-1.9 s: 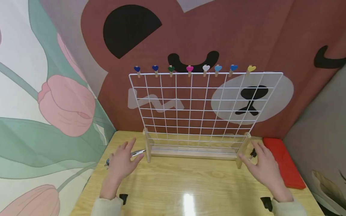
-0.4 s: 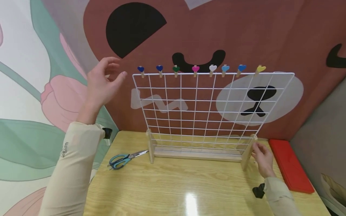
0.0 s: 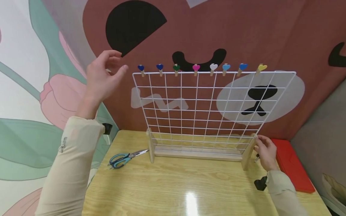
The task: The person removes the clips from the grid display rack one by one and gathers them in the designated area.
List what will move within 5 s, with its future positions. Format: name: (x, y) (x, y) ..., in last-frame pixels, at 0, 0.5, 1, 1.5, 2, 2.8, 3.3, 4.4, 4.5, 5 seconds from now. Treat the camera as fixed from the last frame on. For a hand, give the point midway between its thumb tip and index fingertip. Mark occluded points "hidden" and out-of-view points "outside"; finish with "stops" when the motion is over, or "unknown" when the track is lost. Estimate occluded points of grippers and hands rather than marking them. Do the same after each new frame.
dark blue heart clip: (142, 70) (142, 70) (142, 70) (143, 71) (143, 71) (133, 69) (144, 104) (149, 145) (148, 148) (147, 160)
left hand: (125, 60) (134, 59) (143, 64) (145, 64) (144, 65) (133, 60) (145, 98) (152, 140) (151, 142) (150, 155)

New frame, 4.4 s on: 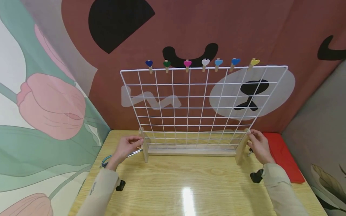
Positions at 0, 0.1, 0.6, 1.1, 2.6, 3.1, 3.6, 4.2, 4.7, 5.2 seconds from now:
dark blue heart clip: (141, 146) (140, 149) (140, 161) (144, 168) stops
left hand: (145, 140) (144, 143) (143, 156) (146, 164) (147, 166) (141, 161) (132, 143) (131, 114) (133, 93) (141, 70)

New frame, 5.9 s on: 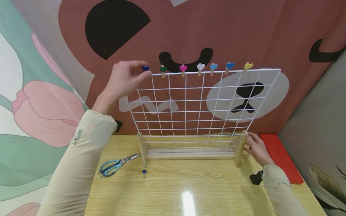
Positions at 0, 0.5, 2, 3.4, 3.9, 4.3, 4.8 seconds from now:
dark blue heart clip: (146, 70) (147, 74) (143, 67) (142, 123) (142, 139) (141, 147) (136, 160)
left hand: (151, 69) (150, 67) (143, 60) (143, 118) (144, 134) (143, 144) (139, 156)

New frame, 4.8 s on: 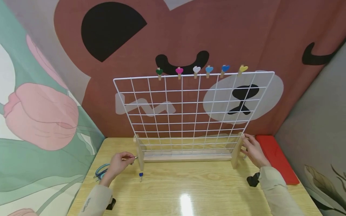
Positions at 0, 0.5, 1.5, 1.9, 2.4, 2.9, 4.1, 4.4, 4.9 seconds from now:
dark blue heart clip: (132, 163) (132, 172) (135, 177) stops
left hand: (136, 158) (133, 167) (136, 175) (137, 175) (135, 172) (133, 147) (144, 88) (152, 79) (163, 70)

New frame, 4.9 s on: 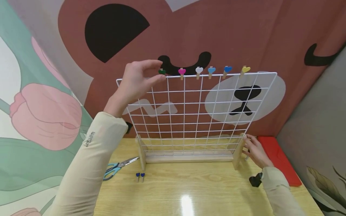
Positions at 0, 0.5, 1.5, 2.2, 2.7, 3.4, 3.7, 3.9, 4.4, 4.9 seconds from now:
green heart clip: (162, 73) (162, 75) (162, 76) (156, 75) (142, 98) (138, 128) (134, 137) (131, 144) (129, 161) (129, 168)
left hand: (165, 71) (166, 71) (166, 70) (158, 66) (145, 91) (141, 122) (137, 133) (134, 140) (131, 155) (131, 163)

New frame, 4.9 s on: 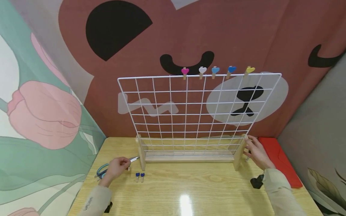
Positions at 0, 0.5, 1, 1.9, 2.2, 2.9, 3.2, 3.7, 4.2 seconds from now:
green heart clip: (129, 168) (132, 178) stops
left hand: (131, 163) (133, 175) (133, 175) (133, 174) (131, 172) (127, 143) (134, 129) (146, 106) (164, 80)

